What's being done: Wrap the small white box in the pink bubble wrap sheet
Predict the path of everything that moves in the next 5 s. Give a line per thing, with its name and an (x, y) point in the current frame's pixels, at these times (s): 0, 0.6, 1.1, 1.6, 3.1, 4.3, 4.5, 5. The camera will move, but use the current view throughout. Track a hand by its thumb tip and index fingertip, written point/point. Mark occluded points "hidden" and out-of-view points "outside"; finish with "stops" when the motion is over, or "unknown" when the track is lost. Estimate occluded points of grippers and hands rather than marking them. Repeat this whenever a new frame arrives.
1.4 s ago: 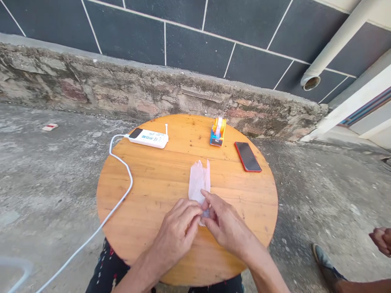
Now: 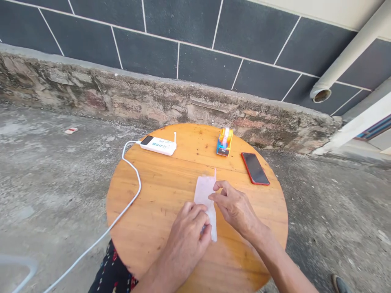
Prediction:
pink bubble wrap sheet: (206, 203) (205, 201) (207, 201) (209, 202) (207, 221) (205, 219) stops
small white box with red logo: hidden hidden hidden hidden (207, 241) (205, 233) (204, 232) (205, 228)
left hand: (202, 225)/(209, 230) (204, 225)/(210, 231) (206, 224)/(210, 232) (204, 224)/(210, 232) (201, 258)/(221, 228) (196, 248)/(209, 213) (192, 207)/(195, 214) (196, 208)/(194, 214)
right hand: (219, 197)/(210, 201) (209, 199)/(202, 204) (222, 222)/(210, 212) (214, 243)/(209, 216) (210, 237)/(205, 228) (212, 249)/(204, 223) (212, 251)/(206, 224) (211, 245)/(207, 232)

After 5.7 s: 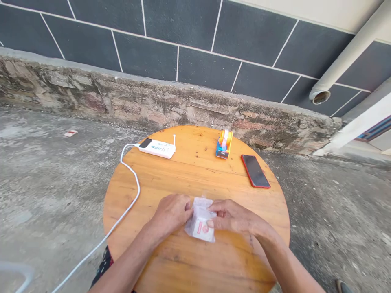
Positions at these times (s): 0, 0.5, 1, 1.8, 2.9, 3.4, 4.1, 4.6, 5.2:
pink bubble wrap sheet: (201, 219) (204, 214) (201, 223) (200, 223) (200, 223) (202, 226) (199, 223) (200, 224) (209, 217)
small white box with red logo: (203, 225) (204, 216) (201, 226) (201, 225) (201, 224) (202, 226) (200, 223) (201, 223) (210, 216)
left hand: (189, 209)/(187, 215) (198, 222)/(203, 207) (193, 234)/(200, 216) (193, 234)/(201, 215) (195, 231)/(200, 215) (195, 232)/(200, 213) (195, 230)/(200, 213) (189, 238)/(189, 204) (204, 224)/(205, 196)
right hand: (209, 225)/(206, 226) (207, 210)/(207, 209) (209, 223)/(206, 212) (192, 197)/(201, 205) (205, 201)/(205, 205) (205, 210)/(204, 219) (222, 244)/(204, 228) (211, 248)/(218, 202) (215, 227)/(218, 199)

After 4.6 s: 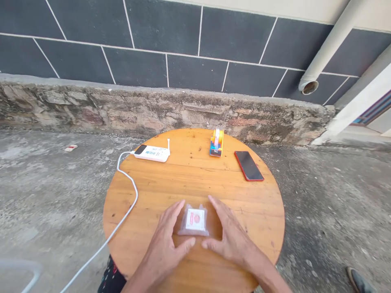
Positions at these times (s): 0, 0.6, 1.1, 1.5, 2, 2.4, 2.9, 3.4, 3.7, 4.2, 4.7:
pink bubble wrap sheet: (194, 221) (203, 213) (204, 212) (205, 213) (203, 215) stops
small white box with red logo: (195, 220) (204, 212) stops
left hand: (185, 235)/(183, 203) (199, 221)/(198, 194) (199, 221)/(205, 204) (200, 224)/(206, 204) (181, 217)/(182, 190) (181, 213)/(185, 204) (185, 226)/(192, 210) (187, 225)/(195, 200) (187, 225)/(194, 199) (187, 226)/(194, 196) (179, 210)/(182, 199)
right hand: (207, 242)/(210, 198) (209, 222)/(211, 195) (208, 221)/(210, 199) (209, 224)/(205, 209) (225, 230)/(228, 211) (227, 230)/(227, 212) (222, 234)/(225, 210) (212, 223)/(215, 199) (212, 225)/(215, 200) (211, 225)/(214, 199) (236, 238)/(233, 223)

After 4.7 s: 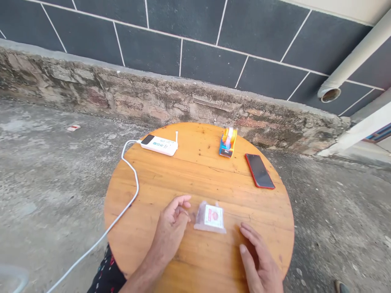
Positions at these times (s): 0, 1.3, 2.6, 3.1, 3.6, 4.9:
pink bubble wrap sheet: (210, 218) (214, 220) (213, 219) (218, 211) (221, 216) (225, 215)
small white box with red logo: (213, 216) (215, 219) (215, 226) (216, 221) (219, 235) (216, 228)
left hand: (187, 211)/(190, 199) (205, 220)/(205, 204) (205, 230)/(210, 212) (202, 230)/(212, 212) (203, 257)/(217, 247) (211, 183)/(207, 189)
right hand: (245, 249)/(243, 231) (242, 242)/(238, 243) (226, 191)/(224, 196) (234, 175)/(233, 181) (238, 165)/(235, 171) (234, 193)/(237, 203)

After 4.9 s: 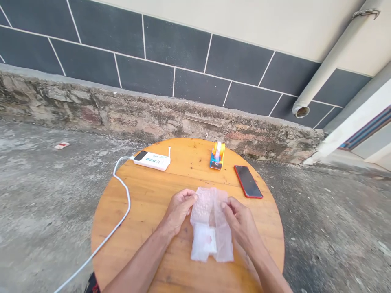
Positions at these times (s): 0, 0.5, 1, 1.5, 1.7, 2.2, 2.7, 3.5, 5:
pink bubble wrap sheet: (211, 224) (227, 230) (220, 227) (218, 211) (221, 214) (219, 241) (210, 235) (210, 235) (197, 240)
small white box with red logo: (205, 240) (209, 241) (208, 240) (211, 223) (212, 225) (212, 225) (255, 225) (259, 231) (259, 231)
left hand: (200, 195)/(197, 201) (204, 206)/(199, 205) (183, 222)/(179, 231) (194, 221)/(208, 200) (190, 228)/(208, 210) (185, 270)/(178, 280) (181, 261)/(179, 268) (175, 247)/(183, 241) (187, 271)/(203, 255)
right hand: (222, 203)/(225, 214) (237, 204)/(238, 213) (235, 200)/(234, 207) (229, 215)/(227, 200) (232, 229)/(227, 220) (233, 251)/(227, 237) (251, 232)/(249, 211) (223, 254)/(214, 244) (198, 210)/(196, 203)

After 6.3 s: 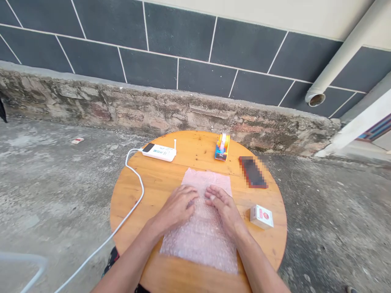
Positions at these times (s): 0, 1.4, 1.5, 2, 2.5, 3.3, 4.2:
small white box with red logo: (261, 216) (261, 216) (261, 216) (261, 216) (260, 218) (241, 212) (203, 210)
left hand: (191, 205)/(201, 198) (188, 222)/(197, 211) (188, 222)/(196, 211) (186, 221)/(195, 211) (188, 221)/(195, 212) (180, 211)/(187, 207) (180, 211)/(187, 208)
right hand: (210, 194)/(209, 187) (212, 261)/(202, 248) (226, 279)/(217, 271) (226, 273)/(216, 264) (265, 224)/(262, 207) (242, 221)/(245, 199) (203, 220)/(202, 203)

